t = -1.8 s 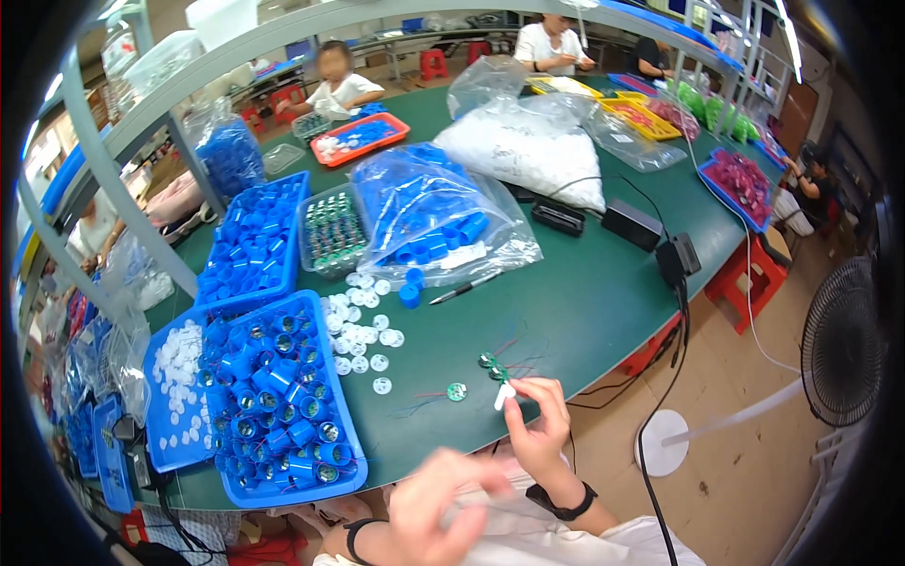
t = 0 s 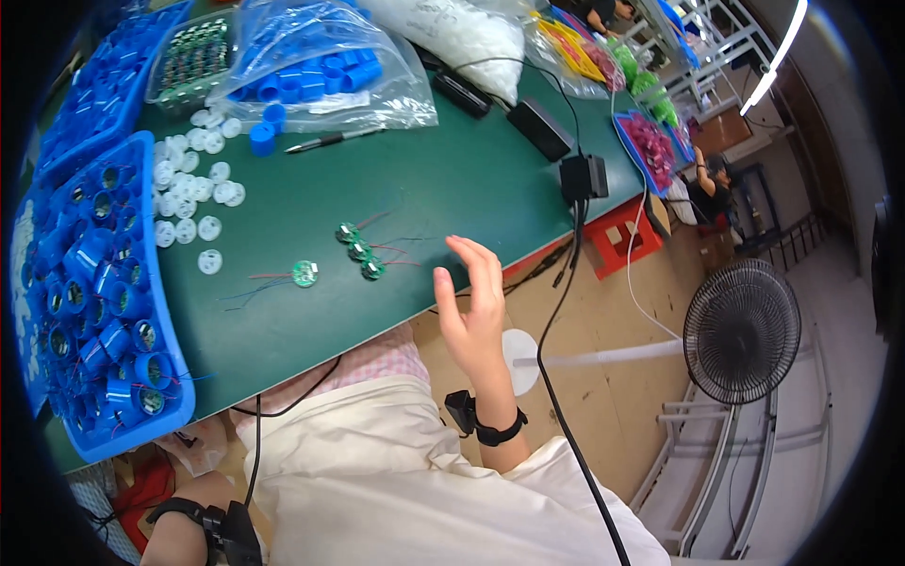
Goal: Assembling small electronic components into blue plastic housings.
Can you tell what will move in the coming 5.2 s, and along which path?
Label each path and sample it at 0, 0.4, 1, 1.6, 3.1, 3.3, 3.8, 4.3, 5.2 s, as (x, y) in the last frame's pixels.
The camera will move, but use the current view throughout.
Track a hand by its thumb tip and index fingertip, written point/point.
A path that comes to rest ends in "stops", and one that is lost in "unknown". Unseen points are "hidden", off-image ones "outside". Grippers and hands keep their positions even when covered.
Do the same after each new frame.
round green circuit board with wires: (304, 273) (304, 273) (300, 282) (290, 282) (282, 234) stops
round green circuit board with wires: (346, 233) (346, 233) (346, 233) (346, 233) (372, 223) (341, 270) (287, 414) (286, 419) (277, 407)
round green circuit board with wires: (359, 250) (359, 250) hidden hidden (385, 237) (373, 276) (340, 415) stops
round green circuit board with wires: (372, 267) (372, 267) hidden hidden (404, 253) (415, 282) (395, 413) (392, 421) (392, 426)
white plastic disc: (209, 262) (209, 262) (209, 262) (209, 262) (268, 316) (253, 364) (257, 429) (269, 440) (245, 420)
right hand: (426, 276)/(437, 244) (358, 277)/(363, 236) (354, 270)/(340, 236) (326, 295)/(304, 283) (399, 246)/(374, 207) (370, 300)/(338, 238) (321, 400)/(272, 376) (313, 404)/(274, 386) (317, 410)/(280, 387)

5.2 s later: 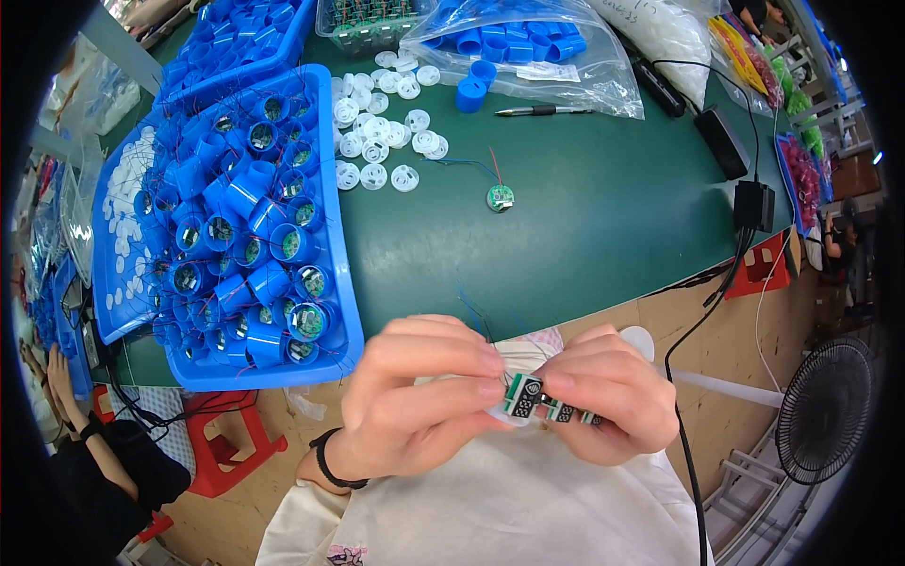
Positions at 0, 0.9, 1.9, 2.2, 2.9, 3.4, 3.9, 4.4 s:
round green circuit board with wires: (522, 396) (513, 410) (472, 290) (467, 247) (463, 257) stops
round green circuit board with wires: (560, 410) (554, 392) (633, 325) (620, 328) (447, 168) (456, 127) (470, 126) (546, 92)
round green circuit board with wires: (591, 419) (582, 381) (650, 326) (639, 331) (469, 161) (480, 122) (497, 123) (577, 104)
white plastic disc: (424, 141) (424, 141) (424, 141) (424, 141) (424, 141) (435, 118) (445, 121) (508, 73)
left hand: (522, 404)/(502, 384) (508, 418)/(493, 413) (481, 318)/(469, 313) (462, 276)/(463, 269) (470, 301)/(471, 275) (475, 298)/(477, 277) (466, 292)/(466, 274) (465, 297)/(468, 280)
right hand: (533, 395)/(541, 379) (523, 407)/(530, 352) (601, 347)/(617, 301) (598, 342)/(617, 298) (452, 178)/(445, 162) (452, 146)/(445, 127) (465, 144)/(458, 125) (541, 107)/(515, 87)

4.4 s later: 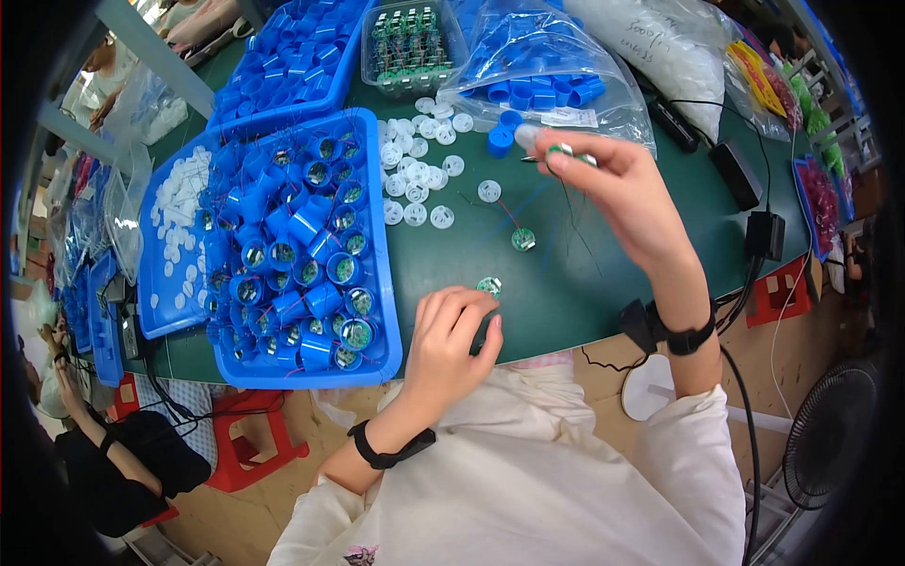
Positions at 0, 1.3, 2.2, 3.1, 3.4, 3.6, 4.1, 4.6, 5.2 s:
round green circuit board with wires: (560, 150) (549, 264) (507, 338) (494, 327) (499, 327) (500, 319) (485, 316) (459, 265) (461, 281)
round green circuit board with wires: (585, 160) (578, 257) (546, 345) (530, 345) (537, 329) (541, 321) (522, 302) (601, 245) (535, 245)
white plastic disc: (527, 137) (487, 289) (495, 353) (478, 326) (482, 335) (485, 328) (479, 325) (465, 270) hidden
left hand: (490, 320)/(493, 306) (467, 300)/(482, 262) (496, 359)/(478, 334) (492, 332)/(465, 302) (499, 337)/(484, 301) (502, 332)/(488, 298) (501, 322)/(476, 306) (448, 276)/(452, 267) (451, 315)/(458, 272)
right hand: (555, 165)/(535, 145) (542, 292)/(542, 236) (532, 356)/(521, 303) (523, 354)/(508, 302) (516, 344)/(512, 288) (517, 336)/(515, 280) (523, 317)/(519, 251) (577, 257)/(599, 219) (481, 241)/(472, 206)

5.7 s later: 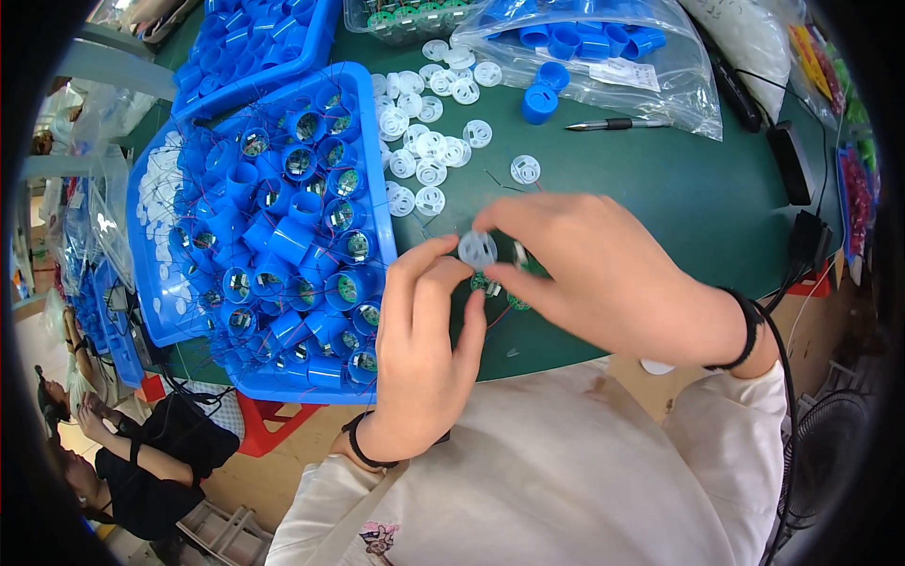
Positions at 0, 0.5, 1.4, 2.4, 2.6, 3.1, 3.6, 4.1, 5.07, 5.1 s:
round green circuit board with wires: (520, 255) (576, 319) (545, 361) (551, 364) (550, 365) (552, 351) (551, 355) (559, 364) (556, 378) (556, 378)
white plastic disc: (478, 249) (506, 359) (545, 388) (550, 386) (544, 383) (540, 364) (544, 372) (553, 382) (552, 392) (552, 392)
left hand: (466, 299)/(470, 271) (532, 368)/(507, 343) (532, 387)/(522, 375) (529, 380)/(532, 371) (529, 374)/(532, 369) (537, 362)/(521, 334) (537, 381)/(530, 346) (540, 389)/(537, 360) (539, 395)/(527, 373) (540, 395)/(529, 372)
right hand: (509, 269)/(504, 233) (577, 392)/(533, 298) (565, 363)/(560, 333) (587, 377)/(575, 342) (585, 370)/(574, 342) (561, 373)/(558, 322) (550, 376)/(558, 322) (553, 380)/(561, 333) (553, 397)/(556, 349) (552, 396)/(555, 350)

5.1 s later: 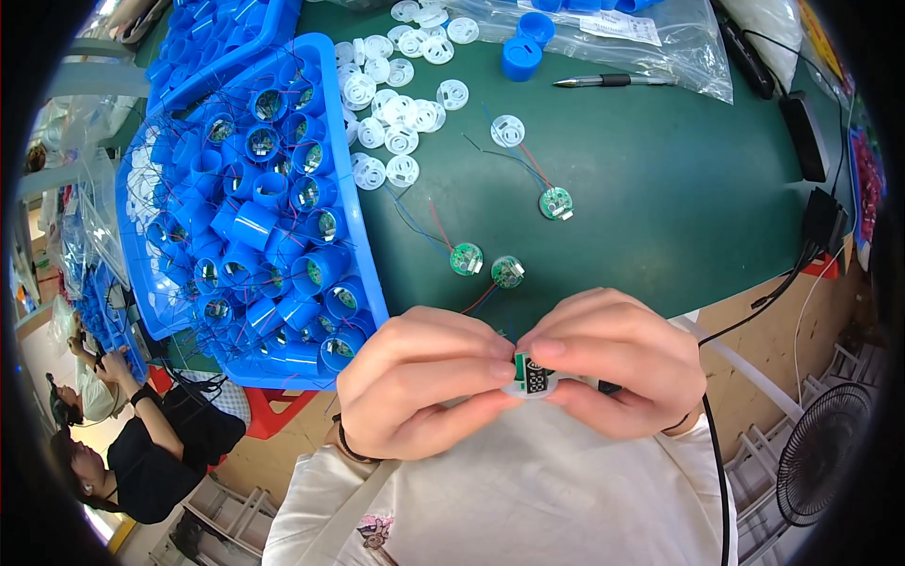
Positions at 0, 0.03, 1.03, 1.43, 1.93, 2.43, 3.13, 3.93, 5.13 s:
round green circuit board with wires: (532, 374) (532, 373) (644, 209) (624, 222) stops
strip of green circuit boards: hidden hidden hidden hidden hidden hidden hidden outside (686, 199)
left hand: (519, 388)/(498, 367) (520, 387)/(500, 366) (484, 325)/(475, 305) (480, 321)/(477, 309) (498, 307)/(493, 290) (498, 310)/(494, 293) (503, 310)/(499, 293) (514, 321)/(513, 306) (496, 251)/(492, 228)
right hand: (534, 390)/(530, 341) (533, 389)/(529, 342) (638, 242)/(652, 225) (630, 261)/(640, 241) (630, 89)/(623, 46) (559, 87)/(509, 50) outside outside (731, 240)/(674, 178)

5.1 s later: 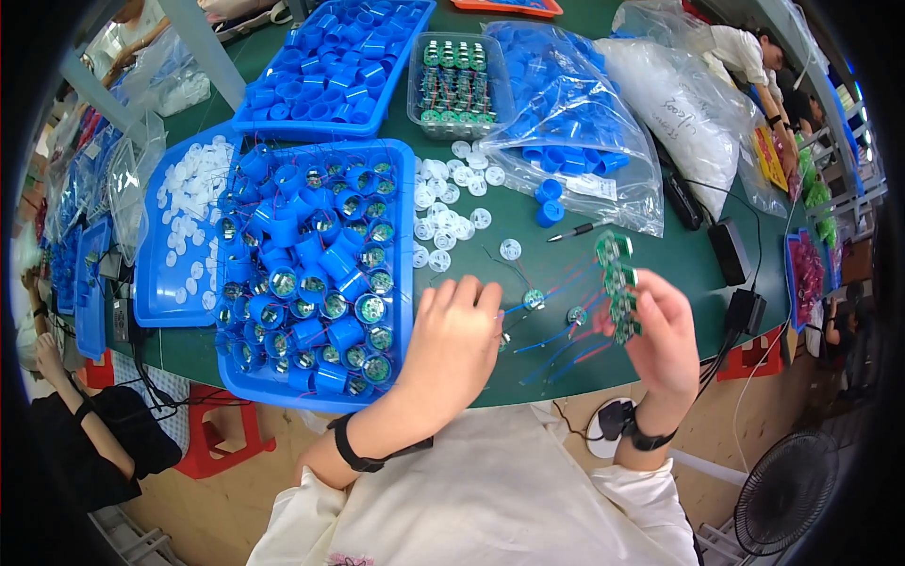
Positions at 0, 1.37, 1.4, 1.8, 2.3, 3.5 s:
white plastic disc: (511, 249) (531, 359) (525, 359) (526, 356) (535, 360) (555, 405)
strip of green circuit boards: (618, 287) (612, 333) (613, 338) (607, 405) (572, 427) (572, 443)
left hand: (499, 320)/(500, 304) (542, 379)/(554, 343) (541, 379)/(551, 341) (525, 376)/(552, 323) (513, 361)/(540, 327) (500, 405)/(540, 381)
right hand: (639, 297)/(610, 272) (655, 323)/(624, 322) (657, 323)/(621, 324) (643, 403)/(597, 376) (556, 442)/(581, 388) (557, 437)/(589, 400)

